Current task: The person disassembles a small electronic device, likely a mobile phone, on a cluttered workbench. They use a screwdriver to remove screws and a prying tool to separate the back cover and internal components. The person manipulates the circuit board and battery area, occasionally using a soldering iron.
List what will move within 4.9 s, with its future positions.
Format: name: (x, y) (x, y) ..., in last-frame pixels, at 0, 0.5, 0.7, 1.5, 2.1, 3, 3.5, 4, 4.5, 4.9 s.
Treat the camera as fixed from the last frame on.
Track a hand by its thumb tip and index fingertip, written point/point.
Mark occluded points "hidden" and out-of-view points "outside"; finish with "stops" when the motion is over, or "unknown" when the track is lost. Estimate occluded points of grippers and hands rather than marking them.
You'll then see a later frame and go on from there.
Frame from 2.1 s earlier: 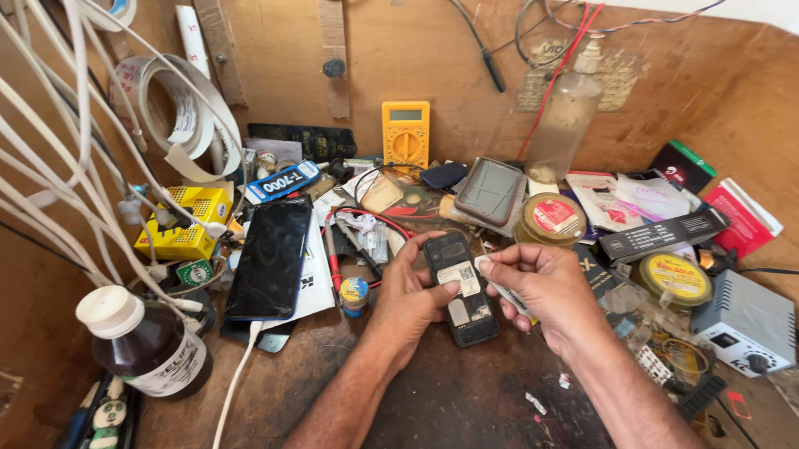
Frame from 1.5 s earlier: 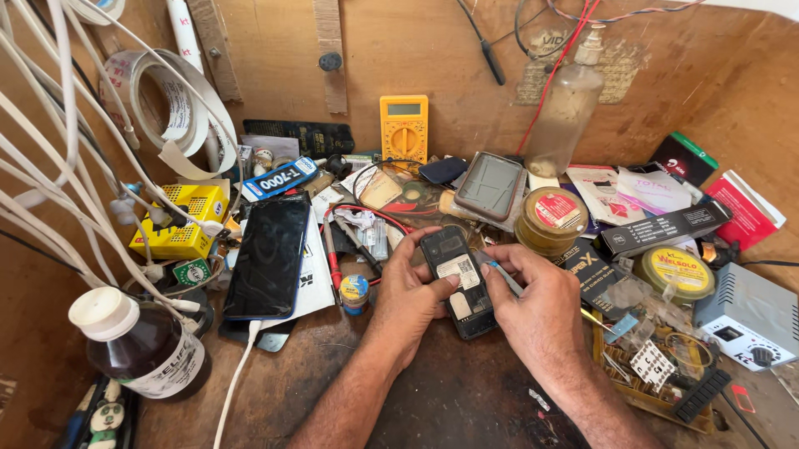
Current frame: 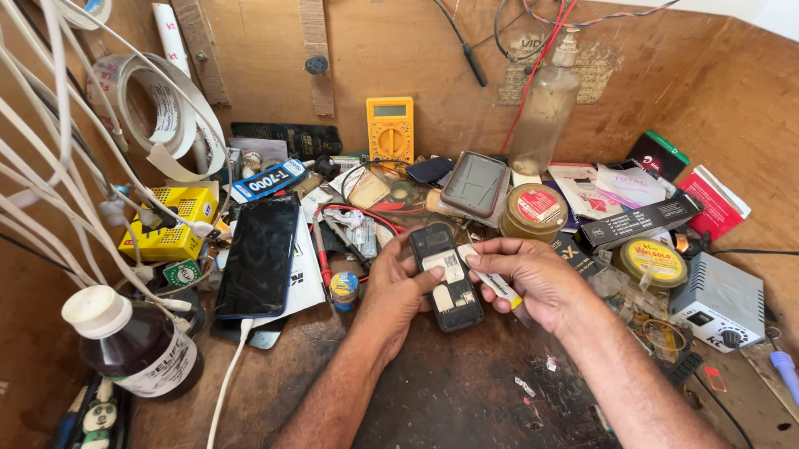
phone circuit board with screen: (446, 276) (436, 260) (427, 250) (416, 244) (418, 244) (418, 245) (462, 266) (464, 269) (458, 264) (446, 272)
black phone rear frame: (449, 287) (437, 267) (429, 257) (419, 252) (422, 252) (422, 253) (467, 261) (470, 269) (465, 265) (460, 266)
flat metal prying tool: (492, 278) (483, 270) (488, 275) (472, 269) (472, 274) (478, 288) (540, 260) (529, 311) (504, 347) (474, 346)
left hand: (439, 270)/(419, 230) (444, 274)/(449, 254) (437, 261)/(441, 247) (424, 256)/(425, 236) (426, 258)/(426, 237) (427, 259)/(428, 237) (459, 279)/(460, 252) (406, 226)/(443, 226) (403, 228)/(428, 231) (386, 231)/(441, 219)
right hand: (476, 257)/(472, 253) (471, 248)/(466, 245) (475, 254)/(470, 251) (456, 266)/(456, 255) (459, 267)/(459, 255) (462, 265)/(460, 264) (519, 226)/(523, 238) (509, 261)/(521, 277) (502, 268)/(507, 277) (447, 324)/(447, 308)

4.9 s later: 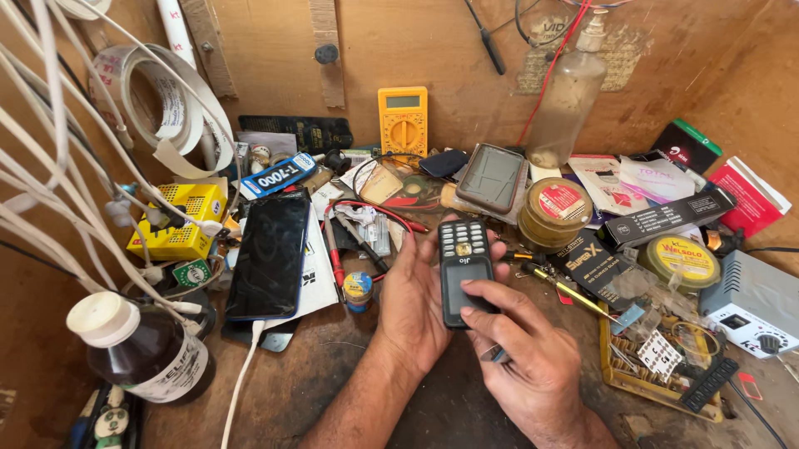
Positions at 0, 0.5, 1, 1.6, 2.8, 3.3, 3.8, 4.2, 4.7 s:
black phone rear frame: (479, 268) (472, 269) (474, 281) (474, 288) (474, 290) (478, 296) (473, 292) stops
flat metal prying tool: (497, 354) (556, 318) (566, 318) (494, 254) (482, 246) (487, 253) (504, 259) (499, 262) (493, 263)
left hand: (401, 230)/(460, 217) (431, 229)/(445, 226) (444, 250)/(438, 232) (452, 259)/(446, 230) (455, 260)/(448, 230) (457, 264)/(454, 233) (448, 260)/(443, 230) stops
right hand: (466, 330)/(468, 314) (501, 306)/(513, 296) (574, 252)/(527, 275) (489, 252)/(487, 241) (479, 247)/(479, 239) (486, 250)/(485, 246) (504, 270)/(507, 256) (499, 274)/(497, 259) (491, 280)/(492, 265)

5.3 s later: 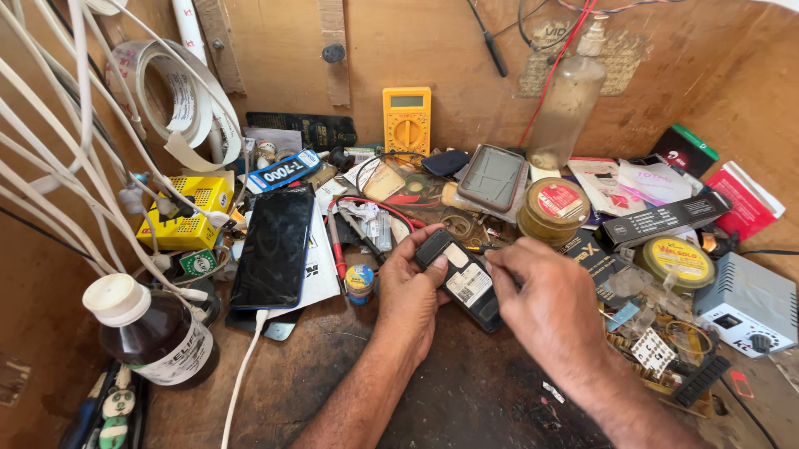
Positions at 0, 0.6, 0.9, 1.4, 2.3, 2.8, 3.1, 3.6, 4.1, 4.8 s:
phone circuit board with screen: (464, 279) (465, 279) (466, 279) (467, 283) (450, 249) (451, 252) (450, 252) (455, 257) (457, 257) (450, 256)
black phone rear frame: (469, 287) (470, 286) (471, 286) (472, 291) (456, 257) (457, 259) (456, 259) (462, 265) (459, 263) (479, 235)
flat metal prying tool: (489, 259) (487, 263) (489, 260) (522, 289) (517, 258) (504, 263) (495, 258) (526, 297) (520, 271) (512, 275)
left hand: (446, 257)/(442, 229) (450, 259)/(447, 228) (450, 259)/(446, 227) (447, 257)/(448, 228) (456, 258)/(448, 233) (455, 260)/(446, 235) (455, 259)/(445, 234) (459, 266)/(455, 236) (421, 232)/(464, 230) (433, 238)/(454, 226)
right hand: (491, 270)/(493, 259) (492, 277)/(499, 275) (491, 268)/(498, 266) (502, 263)/(500, 265) (537, 253)/(508, 260) (499, 273)/(497, 254) (494, 273)/(493, 252) (507, 270)/(500, 268) (484, 268)/(498, 259) (463, 274)/(479, 258)

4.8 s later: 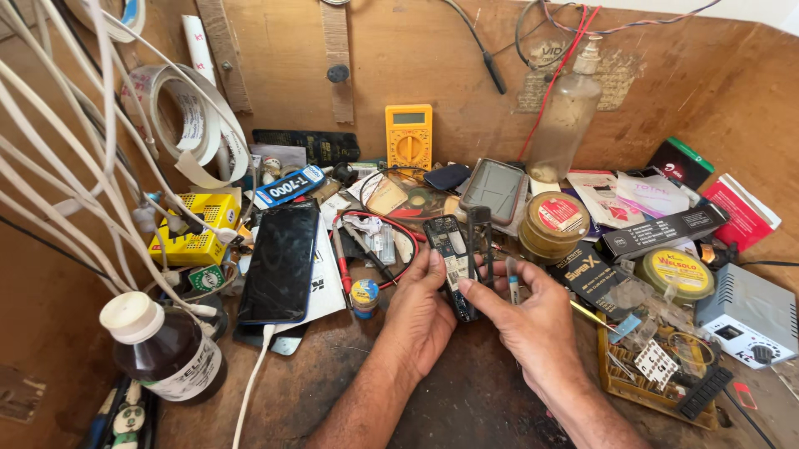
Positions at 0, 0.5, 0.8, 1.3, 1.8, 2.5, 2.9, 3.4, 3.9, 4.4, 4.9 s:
black phone rear frame: (481, 247) (488, 249) (487, 249) (484, 250) (488, 250) (490, 251) (501, 254) (517, 258) (528, 257) (543, 255) (595, 216)
flat metal prying tool: (513, 286) (518, 288) (518, 288) (517, 288) (519, 289) (522, 291) (532, 314) (538, 314) (540, 312) (549, 315) (643, 247)
left hand: (435, 250)/(456, 237) (434, 250)/(458, 244) (434, 250)/(460, 242) (435, 251)/(460, 241) (434, 250)/(461, 240) (433, 250)/(460, 235) (424, 249)/(455, 236) (418, 248)/(453, 238) (415, 248)/(449, 237) (416, 247)/(448, 236) (436, 254)/(447, 235)
right hand: (465, 285)/(481, 269) (471, 292)/(489, 272) (469, 293)/(487, 273) (467, 293)/(489, 272) (468, 294)/(490, 273) (468, 297)/(490, 272) (480, 297)/(499, 273) (510, 284)/(509, 275) (523, 283)/(520, 275) (538, 277)/(536, 275) (578, 244)/(617, 246)

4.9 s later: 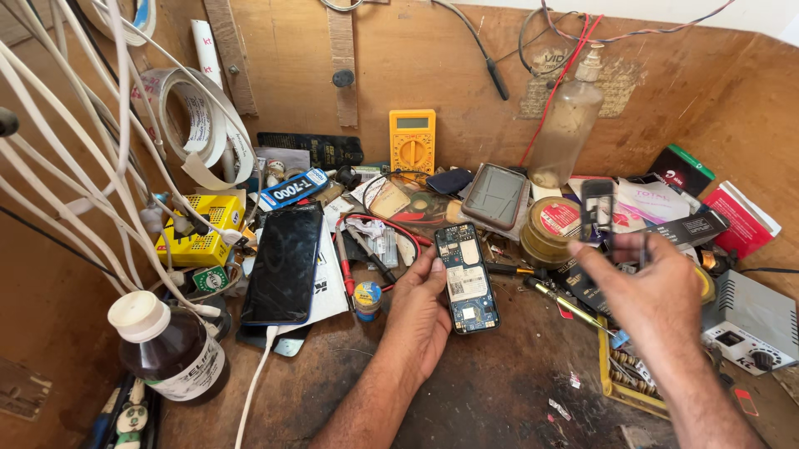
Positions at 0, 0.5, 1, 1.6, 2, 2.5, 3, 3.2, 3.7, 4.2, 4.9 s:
phone circuit board with screen: (466, 278) (434, 286) (436, 289) (452, 296) (455, 298) (456, 295) (517, 291) (513, 294) (486, 274) stops
black phone rear frame: (598, 224) (593, 260) stops
black phone front casing with keypad: hidden (444, 284) (444, 285) (515, 248) (619, 240) stops
flat metal prying tool: (645, 256) (655, 248) (482, 320) (576, 303) (659, 245) (533, 335) (593, 287) (600, 281) (546, 282) (538, 285) (517, 262)
left hand: (440, 261)/(450, 242) (419, 243)/(448, 256) (413, 253)/(458, 254) (421, 253)/(440, 240) (442, 265)/(450, 241) (444, 273)/(435, 241) (492, 319)/(506, 259) (496, 325)/(497, 269) (475, 301)/(466, 252) (476, 300)/(466, 252) (487, 304)/(475, 253)
right hand: (580, 252)/(619, 254) (594, 244)/(643, 238) (431, 326)/(455, 279) (526, 291)/(530, 258) (606, 264)/(648, 251) (478, 312)/(487, 315) (544, 284)/(533, 279) (553, 268)/(550, 277) (547, 288)/(545, 273) (538, 287)/(534, 271) (515, 274)/(510, 255)

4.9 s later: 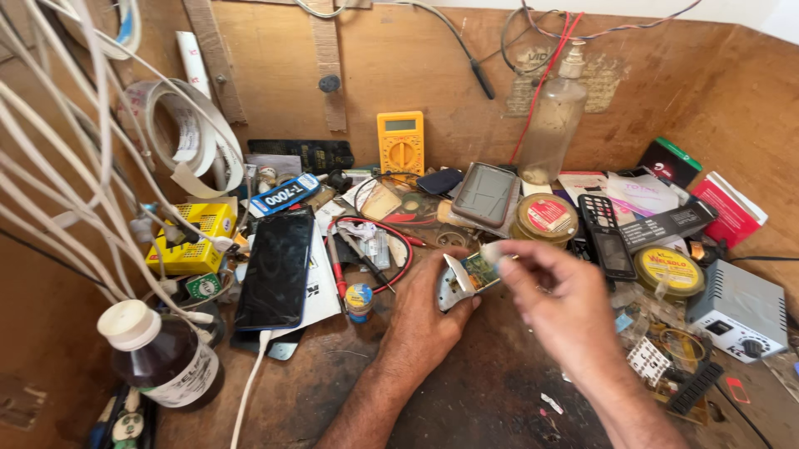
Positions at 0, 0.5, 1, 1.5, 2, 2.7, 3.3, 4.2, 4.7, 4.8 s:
phone circuit board with screen: (474, 274) (483, 274) (491, 283) (482, 285) (475, 293) (471, 296) (468, 298) (466, 293) (457, 291) (457, 290)
flat metal prying tool: (506, 258) (559, 306) (562, 304) (551, 308) (521, 286) (494, 277) (499, 280) (512, 267) (489, 267) (487, 267)
left hand: (477, 301)/(464, 251) (483, 302)/(463, 260) (504, 319)/(448, 220) (472, 318)/(464, 261) (459, 320)/(463, 266) (454, 321)/(465, 270) (450, 322)/(463, 272) (444, 319)/(450, 269) (438, 316)/(443, 265) (437, 314)/(441, 263)
right hand: (504, 270)/(499, 251) (530, 269)/(532, 281) (540, 270)/(541, 276) (522, 275)/(524, 285) (489, 284)/(491, 273) (478, 288)/(485, 278) (471, 289)/(477, 277) (488, 275)/(490, 272) (457, 285)/(456, 268) (459, 287)/(457, 271)

